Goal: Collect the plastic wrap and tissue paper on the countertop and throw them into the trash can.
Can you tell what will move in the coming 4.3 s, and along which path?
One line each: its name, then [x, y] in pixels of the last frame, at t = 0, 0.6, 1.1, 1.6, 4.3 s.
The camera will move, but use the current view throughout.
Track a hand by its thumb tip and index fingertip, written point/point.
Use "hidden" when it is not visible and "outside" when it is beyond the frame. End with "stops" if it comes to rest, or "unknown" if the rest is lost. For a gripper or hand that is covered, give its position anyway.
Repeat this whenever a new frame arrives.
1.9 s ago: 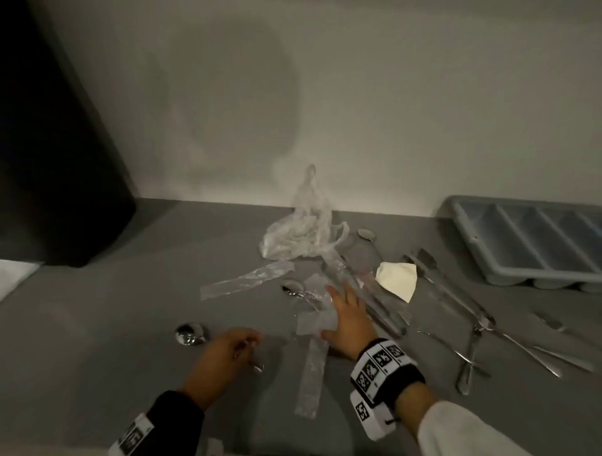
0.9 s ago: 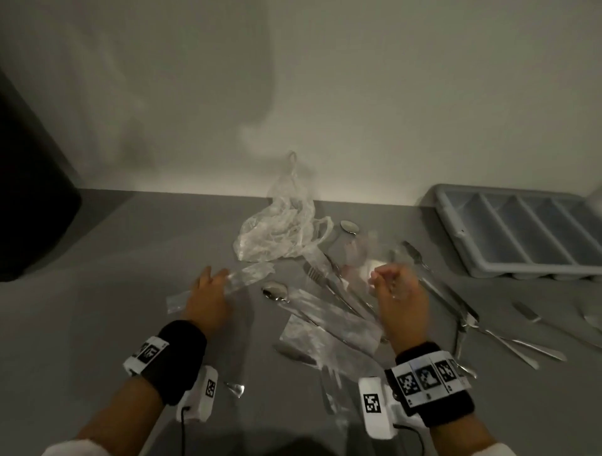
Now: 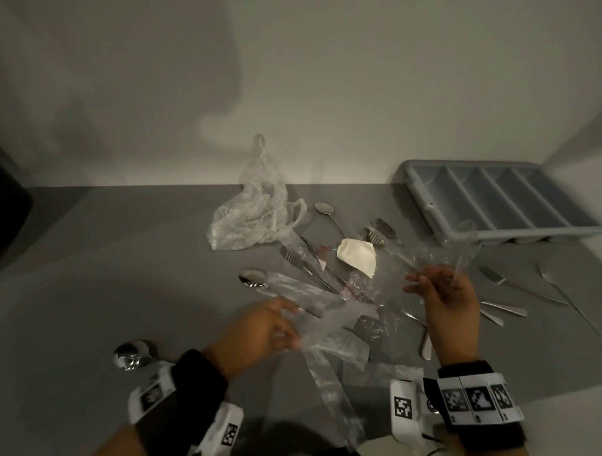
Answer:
long clear plastic strip: [325, 324] [329, 351] [329, 306] [460, 363] hidden
crinkled clear plastic wrap: [390, 296] [393, 384] [366, 396] [534, 409] outside
wide translucent plastic sleeve: [339, 346] [287, 328] [318, 334] [455, 370] hidden
left hand: [305, 350]/[303, 343] [314, 366]/[322, 371] [299, 310]/[312, 311] [438, 331]/[470, 343] unknown
right hand: [421, 276]/[426, 272] [412, 363]/[409, 360] [390, 369]/[383, 368] [570, 429]/[580, 430] unknown

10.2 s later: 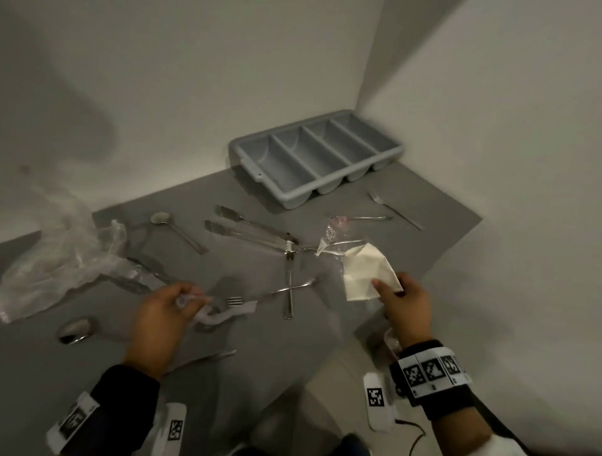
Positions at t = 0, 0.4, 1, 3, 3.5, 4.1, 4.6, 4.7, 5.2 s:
translucent plastic sleeve: [221, 310] [402, 311] [478, 331] [431, 339] hidden hidden hidden hidden hidden
white tissue paper: [368, 272] [474, 309] [520, 375] [398, 345] stops
small clear wrapper with red print: [332, 235] [479, 270] [553, 322] hidden hidden hidden hidden hidden hidden
crumpled white plastic bag: [58, 259] [58, 259] [58, 259] [58, 259] [58, 259] [58, 259] [58, 259] [58, 259] [36, 257]
left hand: [211, 301]/[204, 299] [399, 297]/[398, 299] [480, 315]/[476, 313] unknown
right hand: [376, 279]/[380, 279] [526, 322]/[532, 325] [573, 366]/[576, 368] unknown

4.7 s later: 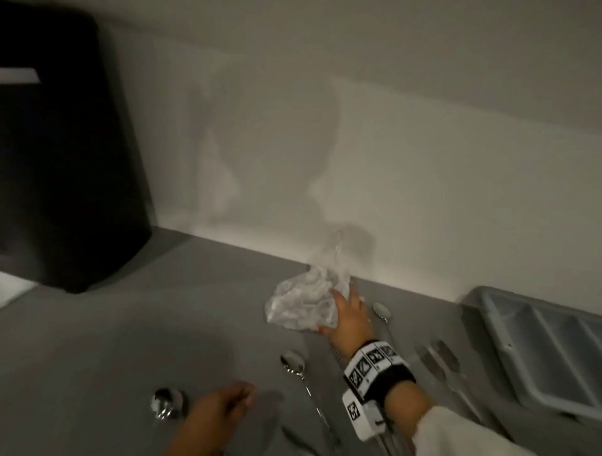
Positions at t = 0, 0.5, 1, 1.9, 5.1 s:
crumpled white plastic bag: [309, 296] [302, 290] [587, 411] outside hidden
small clear plastic sleeve: [359, 351] [359, 351] [359, 351] [451, 417] hidden

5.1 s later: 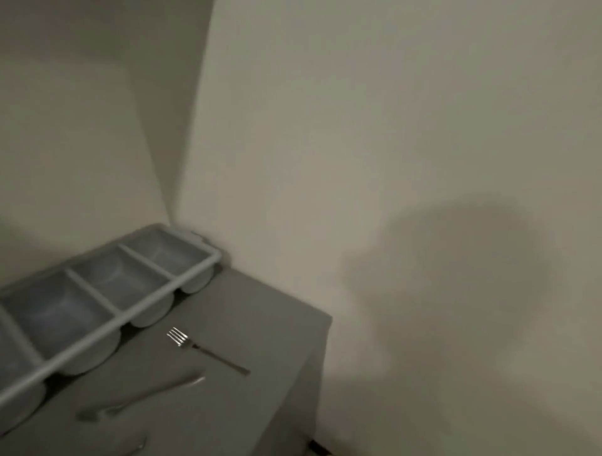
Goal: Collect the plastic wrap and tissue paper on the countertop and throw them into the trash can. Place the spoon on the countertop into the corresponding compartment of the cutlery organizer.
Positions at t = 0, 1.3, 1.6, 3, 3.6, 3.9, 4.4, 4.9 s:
oval tablespoon: hidden hidden hidden outside [18, 407] [114, 348] [116, 360] outside

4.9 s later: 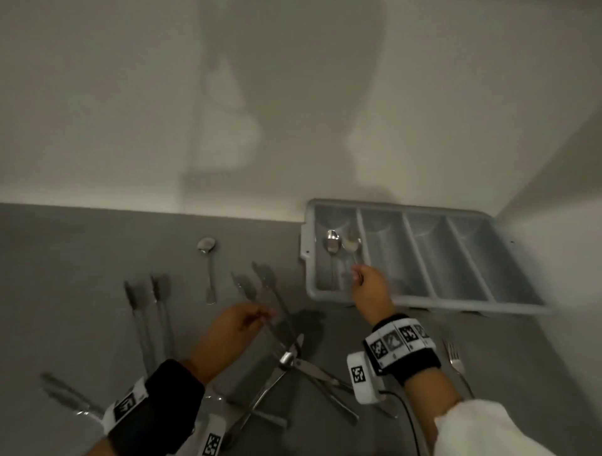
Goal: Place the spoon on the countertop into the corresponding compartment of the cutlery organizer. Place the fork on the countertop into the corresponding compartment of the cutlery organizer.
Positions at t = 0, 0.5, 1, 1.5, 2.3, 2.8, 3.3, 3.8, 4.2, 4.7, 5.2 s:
oval tablespoon: [354, 260] [328, 255] stops
steel fork: [325, 390] [325, 390] [306, 373] [311, 362] [376, 259] [381, 265] [381, 265] [381, 265] [381, 265] hidden hidden
steel fork: [246, 409] [246, 409] [236, 401] [236, 416] [239, 312] [358, 236] [381, 262] [384, 262] [384, 262] hidden hidden
slender steel fork: [463, 374] [463, 374] [463, 374] [463, 374] hidden hidden [482, 400] [466, 392] [423, 275] [375, 258] [358, 261]
left hand: [265, 318]/[285, 315] [169, 371]/[184, 356] [217, 413]/[231, 397] [221, 411]/[222, 414] [243, 319]/[251, 298] [358, 246]/[376, 236] [382, 270]/[376, 269] [397, 281]/[405, 273] [265, 323]/[278, 319] [176, 376]/[187, 365] [88, 422]/[67, 424]
right hand: [358, 278]/[352, 272] [324, 277]/[323, 273] [298, 380]/[299, 368] [317, 371]/[313, 364] [376, 275]/[375, 274] [430, 311]/[416, 305] [484, 431]/[477, 406] [472, 417]/[476, 418] [435, 305]/[436, 299] [381, 276]/[380, 271] [292, 313]/[291, 304]

